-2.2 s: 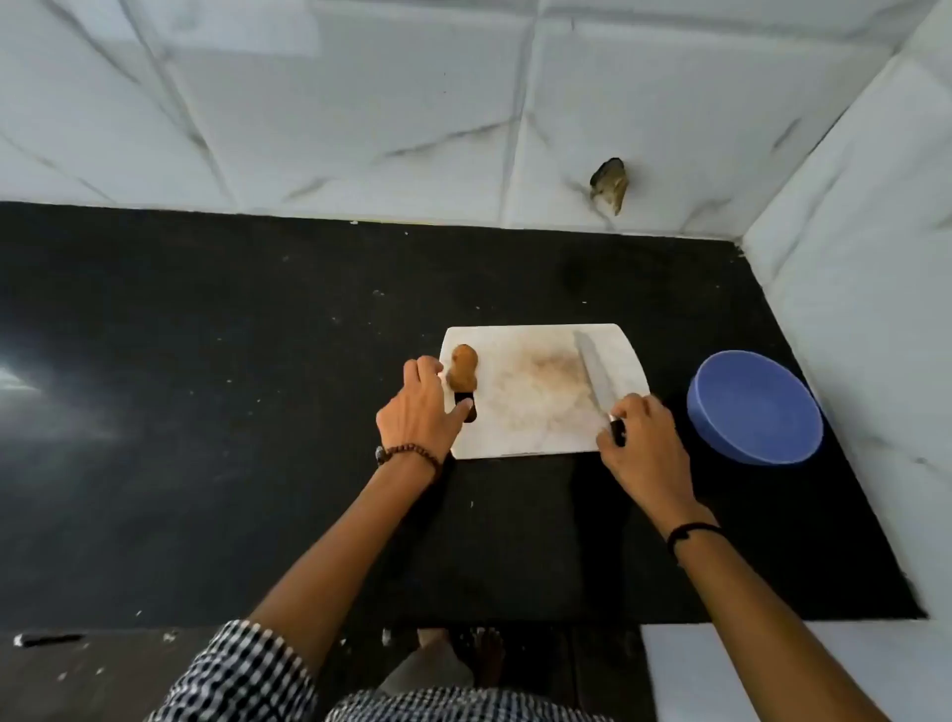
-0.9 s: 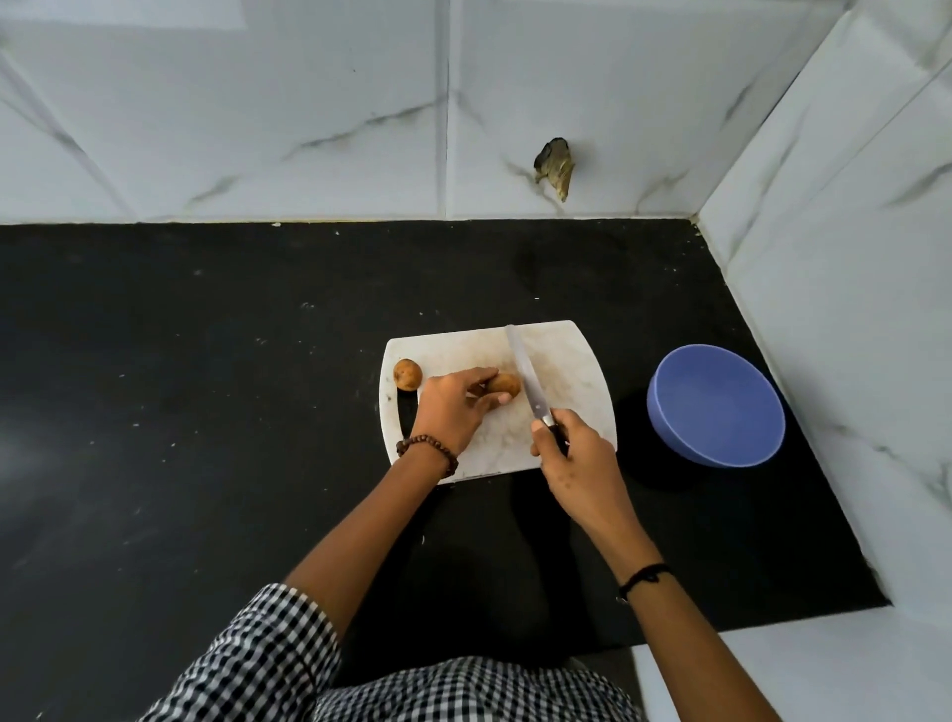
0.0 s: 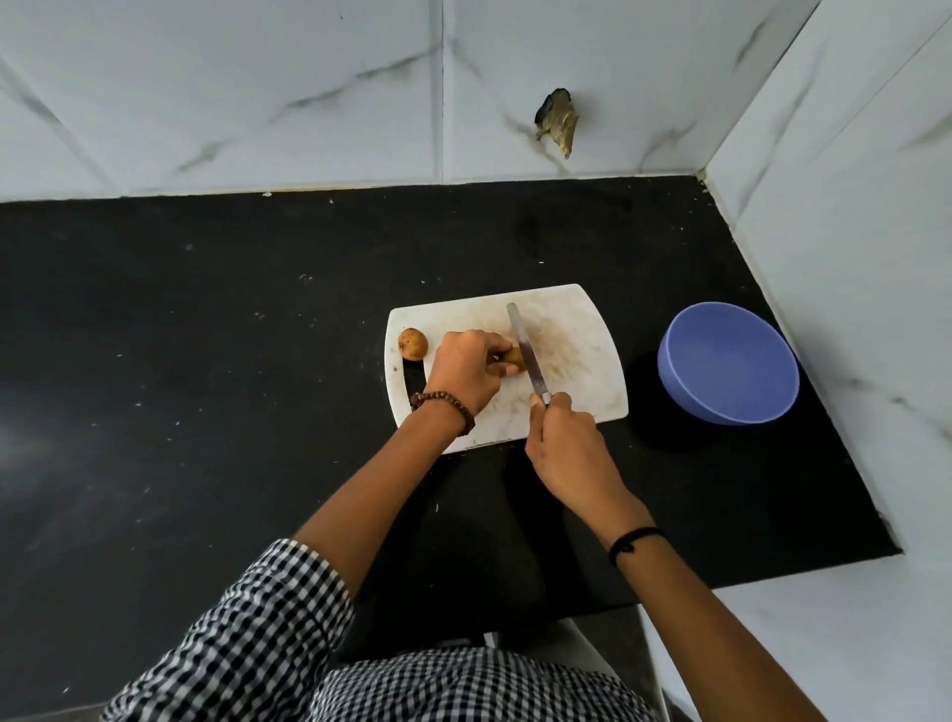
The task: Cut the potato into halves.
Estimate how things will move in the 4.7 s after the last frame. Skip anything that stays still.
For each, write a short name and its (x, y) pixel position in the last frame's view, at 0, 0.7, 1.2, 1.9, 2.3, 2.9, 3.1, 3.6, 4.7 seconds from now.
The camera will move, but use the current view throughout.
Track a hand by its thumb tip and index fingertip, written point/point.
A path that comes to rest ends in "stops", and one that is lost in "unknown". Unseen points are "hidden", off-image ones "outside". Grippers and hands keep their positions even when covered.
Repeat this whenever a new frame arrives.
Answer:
knife with black handle: (534, 372) (524, 347) (529, 393) (576, 432) (534, 306) (467, 273) (432, 304) (444, 293) (534, 342)
small brown potato: (510, 357) (511, 356) (513, 356) (511, 353) (488, 363) (465, 364) (466, 371) (468, 373) (524, 355)
potato half: hidden hidden hidden hidden (508, 358) (495, 321) (473, 322) (471, 324) (475, 330)
left hand: (507, 363)/(513, 352) (504, 355)/(512, 344) (500, 355)/(503, 346) (506, 361)/(509, 336) (493, 375)/(488, 350) (485, 367)/(471, 350) (478, 379)/(473, 353) (478, 386)/(468, 356) (518, 362)/(522, 344)
right hand: (528, 398)/(540, 417) (520, 380)/(532, 386) (524, 426)/(535, 428) (577, 461)/(593, 488) (522, 387)/(539, 357) (484, 336)/(497, 295) (462, 340)/(467, 296) (454, 339)/(475, 316) (537, 373)/(546, 385)

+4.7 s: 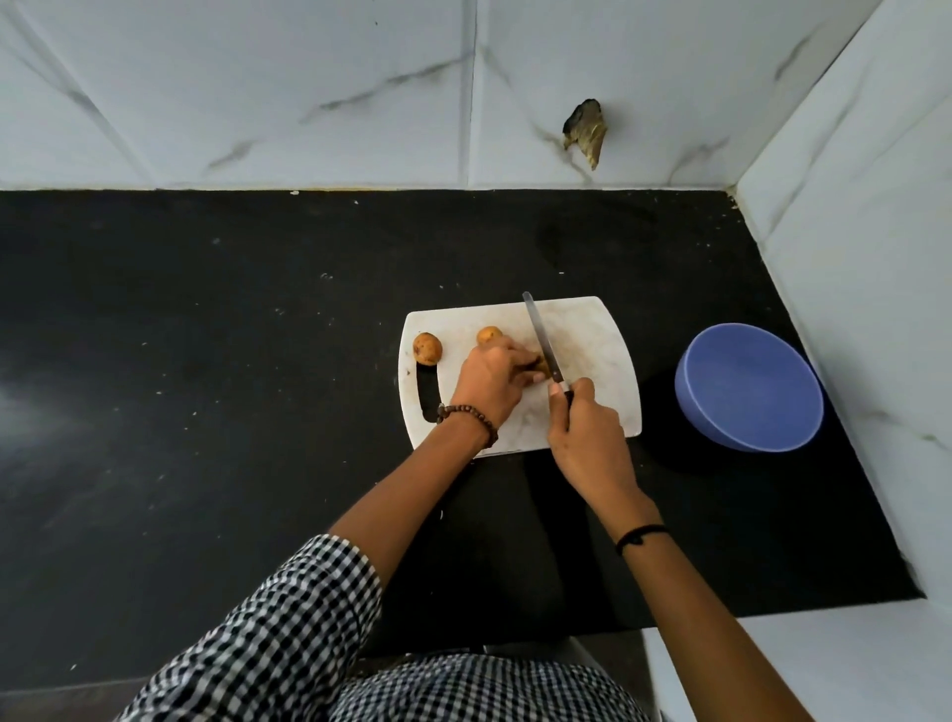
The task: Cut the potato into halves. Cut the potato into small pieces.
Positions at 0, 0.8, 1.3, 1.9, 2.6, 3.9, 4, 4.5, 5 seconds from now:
knife with black handle: (549, 354) (546, 365) (575, 439) (594, 356) (531, 275) (575, 390) (574, 387) (572, 380) (577, 428)
small brown potato: (538, 366) (536, 366) (539, 373) (540, 370) (521, 386) (560, 384) stops
left hand: (532, 373)/(537, 355) (529, 370)/(536, 358) (534, 374)/(535, 363) (540, 384)/(538, 358) (542, 395)/(522, 386) (554, 392)/(562, 383) stops
right hand: (550, 386)/(558, 398) (547, 396)/(554, 399) (578, 465)/(588, 477) (565, 417)/(589, 411) (522, 335)/(536, 316) (566, 414)/(575, 432) (567, 410)/(576, 428) (566, 402)/(577, 417) (570, 456)/(578, 473)

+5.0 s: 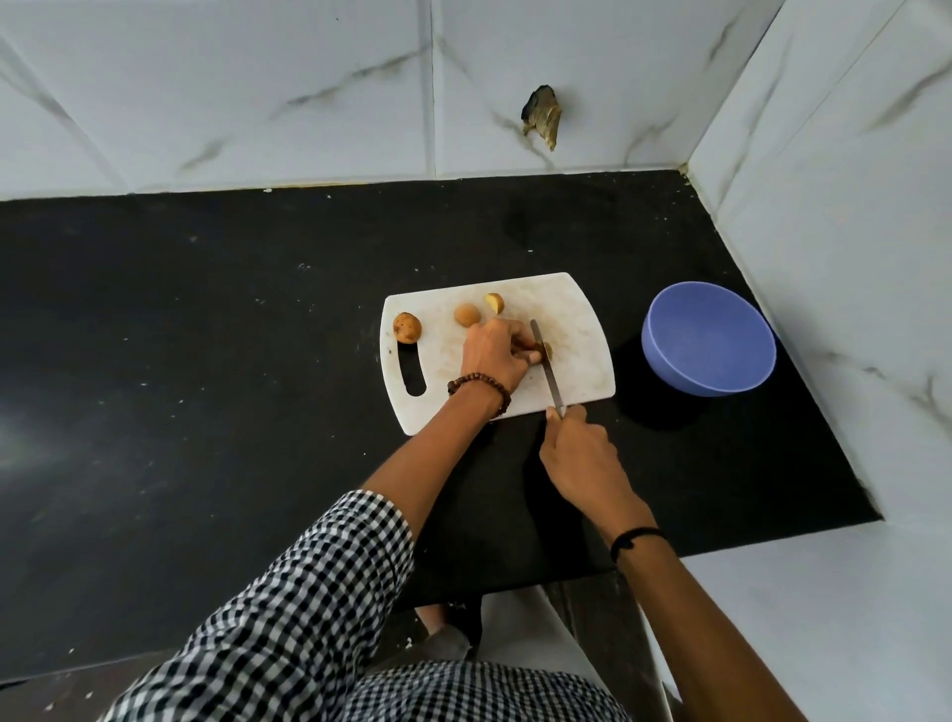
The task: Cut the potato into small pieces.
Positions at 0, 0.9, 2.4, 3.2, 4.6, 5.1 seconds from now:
knife with black handle: (553, 387) (597, 381) (565, 382) (572, 364) (551, 357) (550, 355)
small brown potato: (538, 351) (538, 340) (552, 370) (536, 349) stops
left hand: (533, 357)/(537, 346) (552, 350)/(548, 339) (527, 364)/(536, 364) (539, 354)/(532, 346) stops
right hand: (548, 412)/(557, 430) (592, 398)/(591, 433) (559, 403)/(555, 431) (570, 387)/(558, 420) (546, 384)/(555, 405) (543, 369)/(548, 397)

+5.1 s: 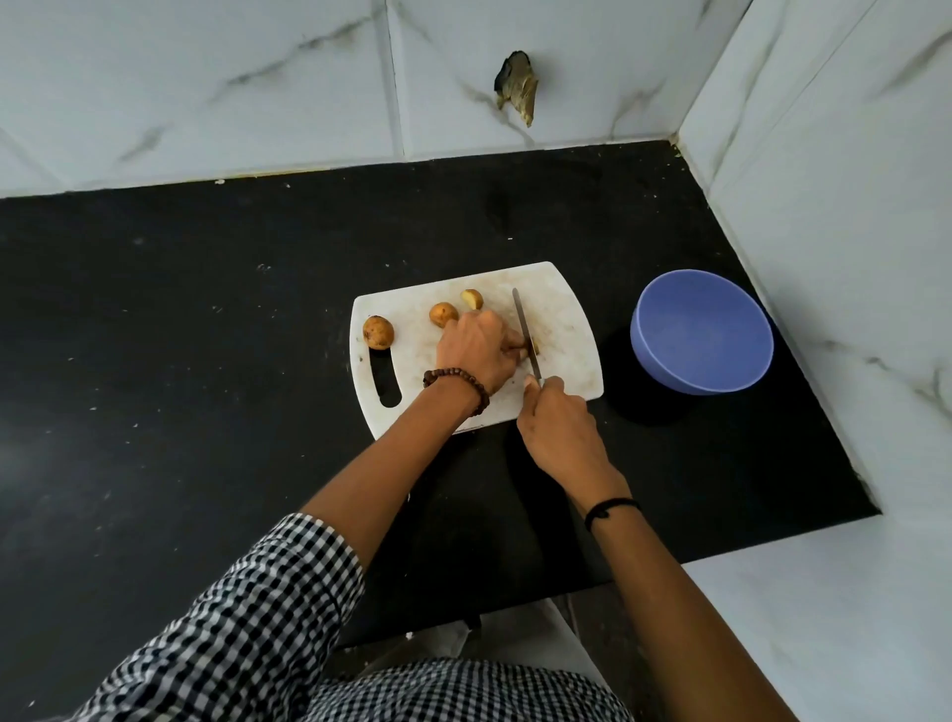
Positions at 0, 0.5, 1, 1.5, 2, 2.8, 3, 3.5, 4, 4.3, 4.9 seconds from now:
knife with black handle: (533, 357) (554, 406) (589, 361) (554, 302) (563, 247) (556, 292) (556, 296) (527, 338) (529, 351) stops
small brown potato: (527, 350) (525, 347) (519, 349) (523, 342) (546, 294) stops
small potato chunk: hidden hidden hidden hidden (497, 366) (500, 353) (492, 349) (502, 355) (513, 350) stops
left hand: (519, 347)/(521, 338) (521, 347)/(521, 339) (524, 356)/(521, 340) (527, 350)/(527, 337) (539, 295)/(543, 284) (503, 358)/(499, 343) (498, 355)/(493, 338) (497, 357)/(495, 349) (510, 350)/(511, 341) stops
right hand: (525, 374)/(532, 401) (552, 428)/(557, 457) (577, 394)/(590, 428) (533, 368)/(558, 342) (553, 304)/(567, 283) (538, 348)/(555, 330) (540, 350)/(556, 340) (525, 368)/(534, 393) (528, 377)/(536, 400) (520, 378)/(532, 405) (518, 377)/(531, 395)

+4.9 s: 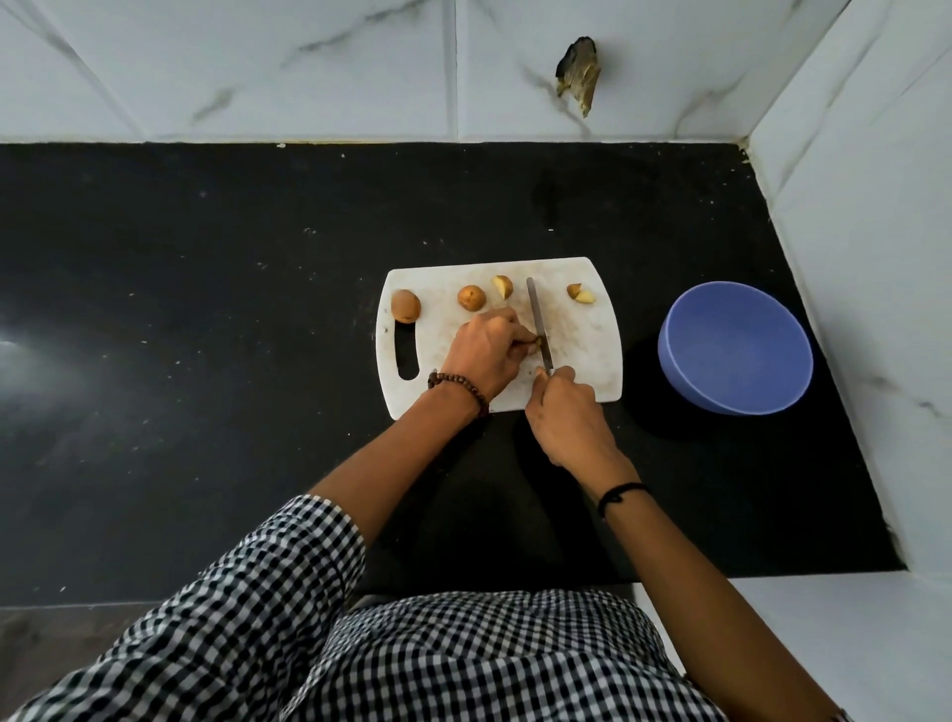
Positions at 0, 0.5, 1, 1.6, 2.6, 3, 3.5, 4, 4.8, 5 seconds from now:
knife with black handle: (544, 348) (554, 376) (575, 400) (575, 349) (588, 305) (601, 273) (579, 277) (573, 305) (537, 335) (535, 337)
potato wedge: (503, 286) (503, 286) (503, 286) (503, 286) (503, 286) (503, 286) (503, 289) (525, 331) stops
small potato chunk: (540, 342) (539, 340) (540, 340) (533, 345) (542, 301) (585, 296) (584, 302) stops
left hand: (529, 342)/(535, 334) (529, 340)/(534, 336) (529, 339)/(532, 333) (535, 353)/(533, 325) (549, 303)/(542, 281) (579, 298)/(581, 292) (515, 292)/(503, 260) (533, 327)/(521, 309) (519, 325)/(523, 316) (520, 327)/(524, 319)
right hand: (534, 369)/(546, 389) (545, 402)/(558, 422) (572, 428)/(573, 439) (569, 380)/(575, 410) (575, 333)/(576, 355) (586, 302)/(586, 326) (565, 308)/(569, 337) (558, 339)/(559, 366) (532, 362)/(537, 388) (530, 367)/(541, 384)

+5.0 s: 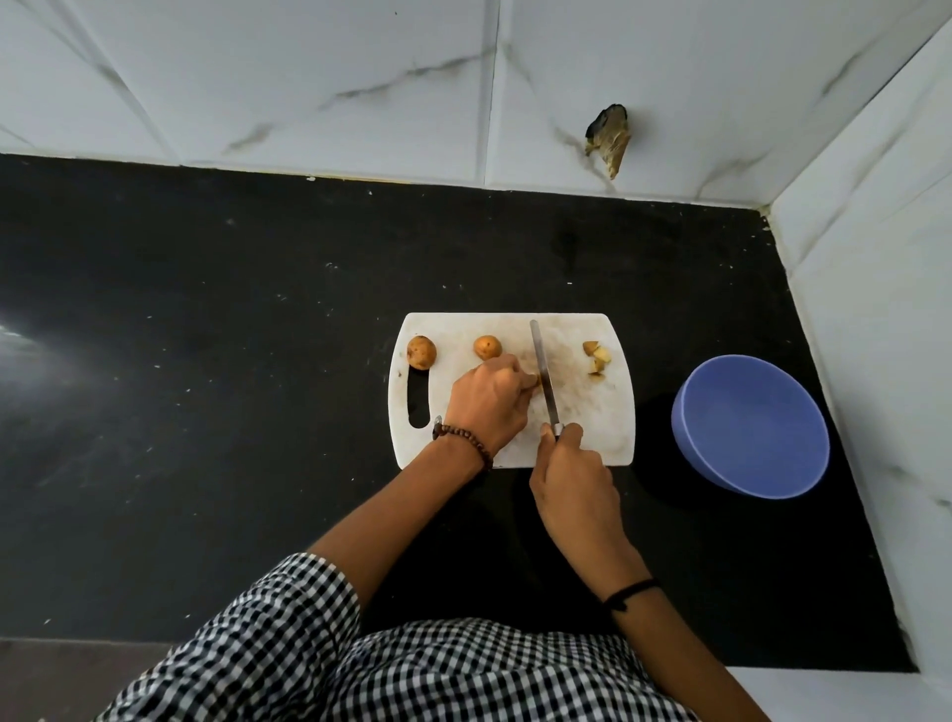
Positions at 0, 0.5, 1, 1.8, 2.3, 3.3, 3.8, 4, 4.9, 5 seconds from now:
knife with black handle: (549, 396) (541, 386) (563, 448) (599, 422) (569, 418) (552, 417) (551, 414) (553, 416) (563, 442) (565, 445)
potato wedge: (534, 384) (534, 380) (533, 379) (522, 379) (520, 400) (537, 399) stops
left hand: (534, 383)/(539, 374) (524, 388)/(532, 381) (528, 384)/(531, 375) (520, 389)/(524, 374) (522, 414)/(512, 382) (532, 403)/(528, 398) (533, 404)/(529, 398) (537, 401)/(530, 403) stops
right hand: (541, 427)/(551, 443) (538, 411)/(549, 426) (562, 477)/(573, 501) (596, 447)/(593, 483) (563, 446)/(561, 481) (543, 448)/(557, 472) (543, 450)/(555, 472) (543, 450)/(557, 474) (562, 474)/(575, 495) (569, 482)/(579, 505)

